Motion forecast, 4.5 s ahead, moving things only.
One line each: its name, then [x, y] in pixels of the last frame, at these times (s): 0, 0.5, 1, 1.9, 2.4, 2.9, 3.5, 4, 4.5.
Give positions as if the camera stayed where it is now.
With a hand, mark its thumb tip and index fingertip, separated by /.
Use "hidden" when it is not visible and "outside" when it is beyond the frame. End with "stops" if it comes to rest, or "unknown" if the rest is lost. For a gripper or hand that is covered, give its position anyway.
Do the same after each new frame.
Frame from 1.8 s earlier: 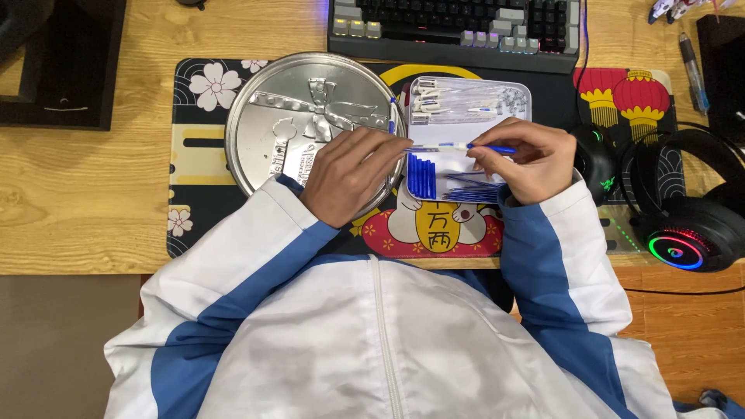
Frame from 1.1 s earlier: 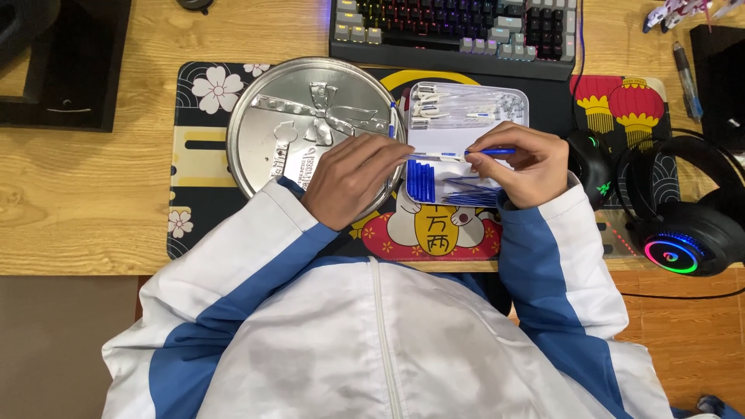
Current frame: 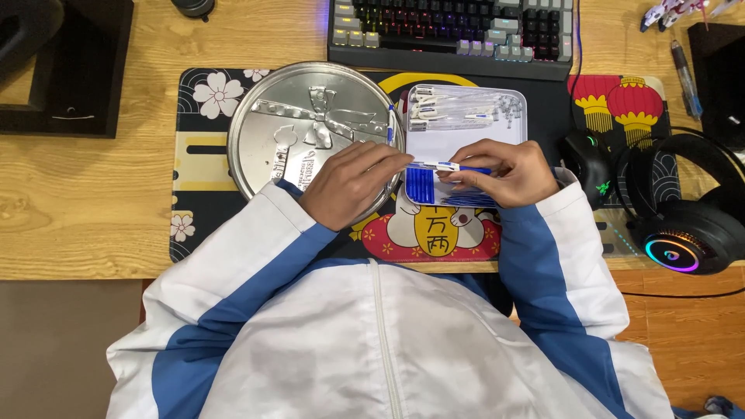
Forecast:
clear pen barrel with white clip: [414, 164] [411, 160] [415, 158] [420, 171] [423, 169] [401, 168] [370, 141] [373, 137] [380, 140]
blue pen plunger: [470, 170] [462, 170] [473, 167] [461, 184] [463, 175] [427, 166] hidden hidden hidden
left hand: [397, 168]/[411, 162] [392, 166]/[407, 161] [394, 158]/[408, 150] [398, 169]/[412, 157] [400, 174]/[419, 160] [404, 176]/[419, 158] [366, 146]/[368, 135] [371, 147]/[366, 130] [380, 156]/[384, 137]
right hand: [455, 174]/[452, 160] [445, 179]/[440, 162] [470, 186]/[449, 159] [479, 193]/[454, 177] [464, 190]/[448, 163] [437, 170]/[420, 159] [451, 115]/[446, 97] [454, 149]/[452, 130] [453, 151]/[451, 141]

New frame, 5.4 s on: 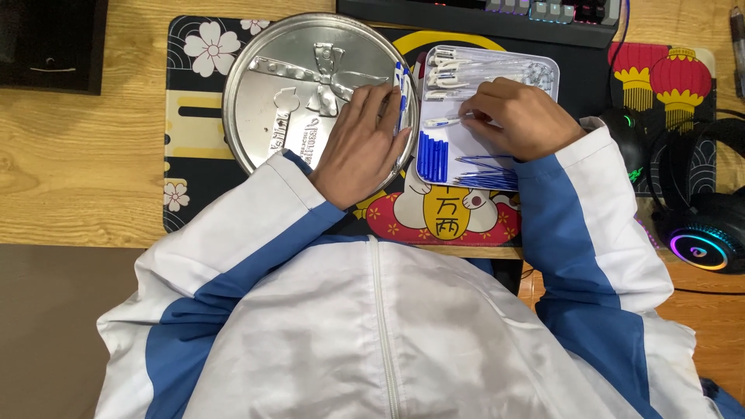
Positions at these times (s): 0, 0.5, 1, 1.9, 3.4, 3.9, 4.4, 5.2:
clear pen barrel with white clip: [460, 120] [460, 118] [463, 120] [465, 119] [424, 154] stops
left hand: [409, 129]/[399, 91] [414, 131]/[400, 84] [413, 135]/[400, 93] [416, 142]/[402, 102] [411, 160]/[434, 136] [420, 156]/[430, 133] stops
right hand: [468, 123]/[465, 112] [467, 120]/[468, 107] [474, 119]/[475, 105] [472, 120]/[476, 106] [447, 140]/[438, 124] [529, 81]/[543, 62] [541, 103]/[555, 75] [530, 115]/[548, 98]

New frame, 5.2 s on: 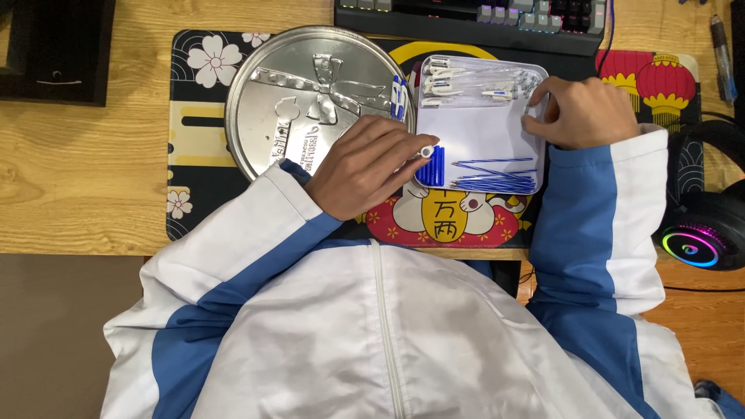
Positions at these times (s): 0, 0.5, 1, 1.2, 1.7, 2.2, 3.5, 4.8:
small metal spring: [527, 109] [511, 123] [478, 127] hidden hidden hidden hidden hidden
left hand: [423, 158]/[430, 139] [422, 162]/[431, 144] [418, 161]/[433, 142] [417, 165]/[438, 140] [413, 163]/[433, 149] [416, 161]/[431, 143] [417, 162]/[422, 147] [418, 166]/[421, 152]
right hand: [522, 119]/[539, 103] [507, 130]/[517, 120] [480, 139]/[478, 125] [450, 160]/[439, 145] [446, 161]/[434, 147] [443, 152]/[436, 149] [481, 173]/[481, 152] [484, 177]/[478, 163]

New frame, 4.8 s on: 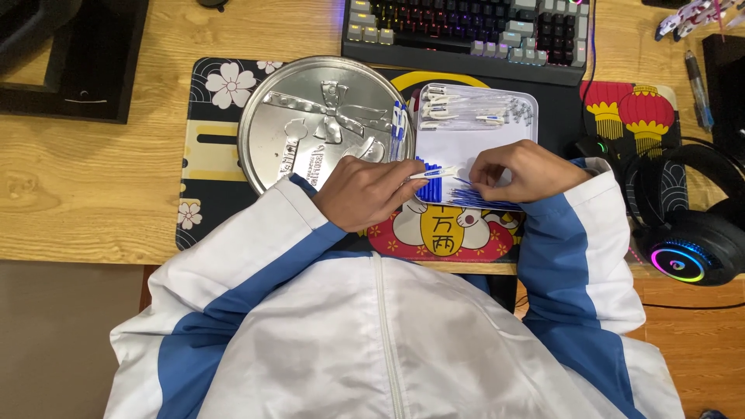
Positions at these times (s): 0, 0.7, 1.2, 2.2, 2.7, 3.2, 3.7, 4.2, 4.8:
thin blue ink refill: [480, 184] [491, 155] [517, 116] [534, 133] [544, 144] [520, 163] [530, 162] [473, 170] hidden
right hand: [480, 195]/[474, 182] [487, 156]/[470, 146] [512, 117]/[507, 110] [504, 146]/[496, 153] [496, 159]/[496, 157] [467, 170]/[467, 170] [484, 171]/[477, 173] [448, 200]/[437, 168] [448, 188]/[443, 167]

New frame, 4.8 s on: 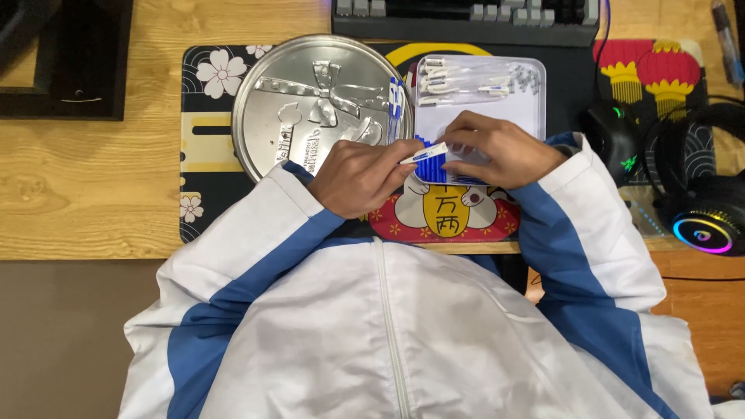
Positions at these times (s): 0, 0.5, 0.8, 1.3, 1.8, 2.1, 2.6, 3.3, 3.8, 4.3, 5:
blue pen plunger: hidden hidden [452, 165] [461, 157] [452, 161] [451, 155] [448, 155] [482, 129] [476, 133] [474, 133] [460, 146]
left hand: [410, 165]/[420, 148] [410, 167]/[424, 144] [409, 163]/[424, 145] [411, 165]/[424, 144] [409, 162]/[424, 144] [405, 164]/[420, 143] [406, 163]/[420, 142] [410, 153]/[440, 129] [414, 157]/[441, 133] [416, 158]/[442, 131] [406, 162]/[442, 140]
right hand: [449, 167]/[443, 145] [448, 161]/[442, 142] [446, 159]/[440, 145] [457, 148]/[452, 137] [454, 153]/[449, 144] [456, 147]/[450, 139] [451, 157]/[442, 140] [463, 136]/[464, 129] [461, 138]/[459, 132] [458, 137]/[454, 135] [442, 162]/[430, 147]

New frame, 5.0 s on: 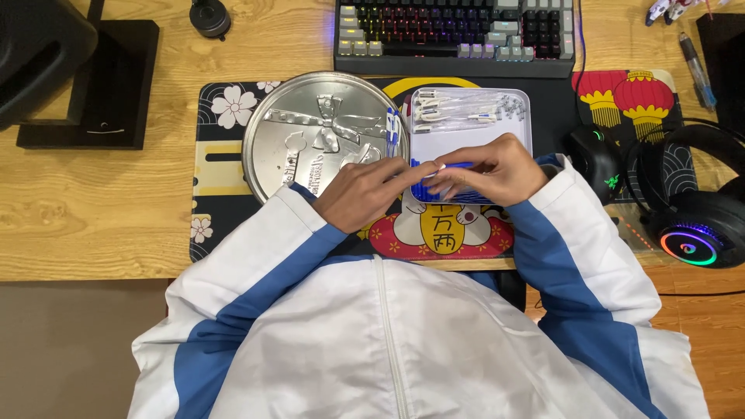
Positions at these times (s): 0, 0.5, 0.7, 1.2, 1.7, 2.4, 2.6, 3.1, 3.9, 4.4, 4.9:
clear pen barrel with white clip: [407, 175] [404, 176] [406, 179] [410, 186] [409, 182] [408, 184] [409, 185] [408, 183] [407, 183] [410, 180] [367, 138]
left hand: [404, 182]/[436, 161] [413, 183]/[430, 155] [415, 186]/[426, 160] [418, 192]/[429, 171] [415, 187]/[428, 168] [416, 188]/[429, 171] [418, 188]/[429, 172] [417, 188]/[426, 170] [414, 186]/[423, 173] [412, 181]/[420, 163] [364, 151]/[365, 119]
right hand: [436, 181]/[426, 167] [462, 179]/[419, 169] [470, 186]/[418, 172] [449, 188]/[423, 179] [455, 184]/[424, 171] [456, 184]/[422, 179] [454, 185]/[424, 179] [448, 181]/[422, 176] [449, 186]/[420, 175] [451, 172]/[425, 150] [456, 149]/[441, 120]

